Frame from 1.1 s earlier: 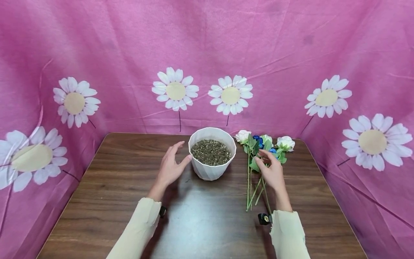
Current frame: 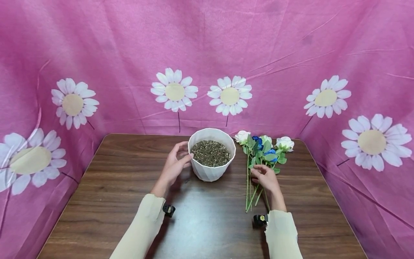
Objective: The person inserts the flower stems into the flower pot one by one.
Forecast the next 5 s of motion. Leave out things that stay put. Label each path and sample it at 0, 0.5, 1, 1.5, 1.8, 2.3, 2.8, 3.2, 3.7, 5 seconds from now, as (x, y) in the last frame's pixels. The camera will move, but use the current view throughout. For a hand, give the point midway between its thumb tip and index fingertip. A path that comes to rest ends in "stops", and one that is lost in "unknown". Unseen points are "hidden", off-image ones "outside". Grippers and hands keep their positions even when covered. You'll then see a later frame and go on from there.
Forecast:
dark blue rose: (253, 157) (254, 156) (255, 155) (255, 152) (257, 148) (258, 143) (260, 139) (264, 135) (266, 128) (251, 101)
right hand: (257, 169) (255, 173) (255, 176) (257, 170) (259, 165) (261, 157) (263, 152) (266, 148) (270, 141) (259, 117)

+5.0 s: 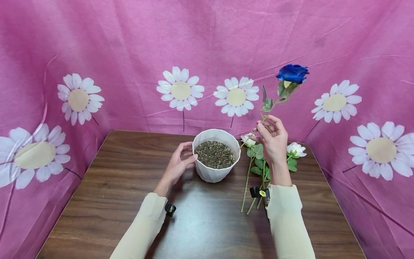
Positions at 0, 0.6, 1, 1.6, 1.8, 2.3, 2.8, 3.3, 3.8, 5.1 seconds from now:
dark blue rose: (271, 110) (249, 108) (243, 107) (232, 110) (231, 112) (230, 114) (228, 117) (226, 119) (223, 120) (217, 116)
right hand: (267, 120) (248, 121) (243, 119) (235, 122) (233, 122) (232, 126) (231, 128) (229, 131) (228, 133) (251, 136)

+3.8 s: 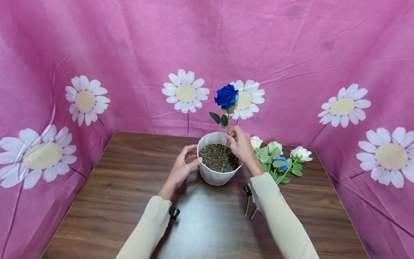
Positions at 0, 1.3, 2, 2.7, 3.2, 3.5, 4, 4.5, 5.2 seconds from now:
pale pink rose: (256, 143) (256, 143) (256, 143) (256, 143) (255, 164) (257, 163) (260, 160) (266, 158) (271, 150)
right hand: (232, 136) (256, 139) (262, 155) (260, 166) (257, 172) (259, 171) (261, 165) (267, 160) (275, 149)

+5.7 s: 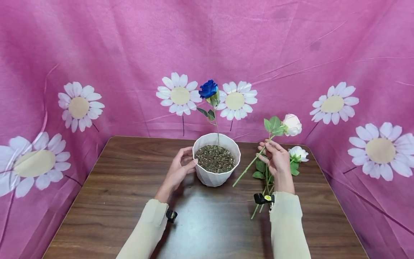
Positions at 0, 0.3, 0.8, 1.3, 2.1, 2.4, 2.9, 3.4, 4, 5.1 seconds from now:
pale pink rose: (267, 144) (266, 142) (269, 136) (269, 128) (265, 115) (257, 113) (251, 109) (247, 110) (239, 113) (235, 116)
right hand: (271, 142) (271, 139) (273, 132) (274, 125) (263, 118) (254, 118) (249, 116) (246, 116) (241, 119) (236, 121)

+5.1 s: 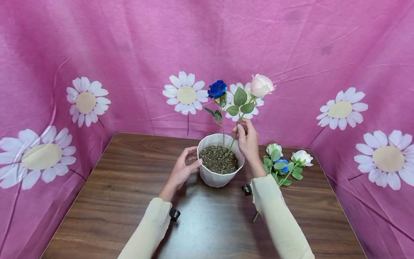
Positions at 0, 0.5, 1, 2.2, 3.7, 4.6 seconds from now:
right hand: (242, 122) (242, 126) (239, 127) (243, 133) (281, 155) (278, 174)

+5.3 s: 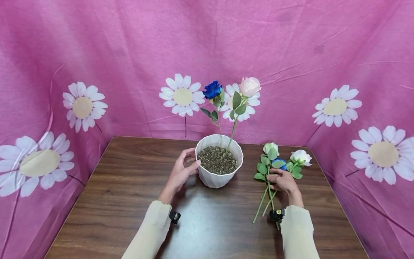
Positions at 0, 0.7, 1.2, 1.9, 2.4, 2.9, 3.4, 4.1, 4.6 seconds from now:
greenish-white rose: (268, 168) (273, 161) (277, 154) (284, 146) (288, 139) (291, 132) (296, 123) (273, 116) (256, 116)
right hand: (274, 176) (278, 166) (282, 156) (285, 149) (291, 140) (293, 132) (298, 122) (275, 114) (258, 115)

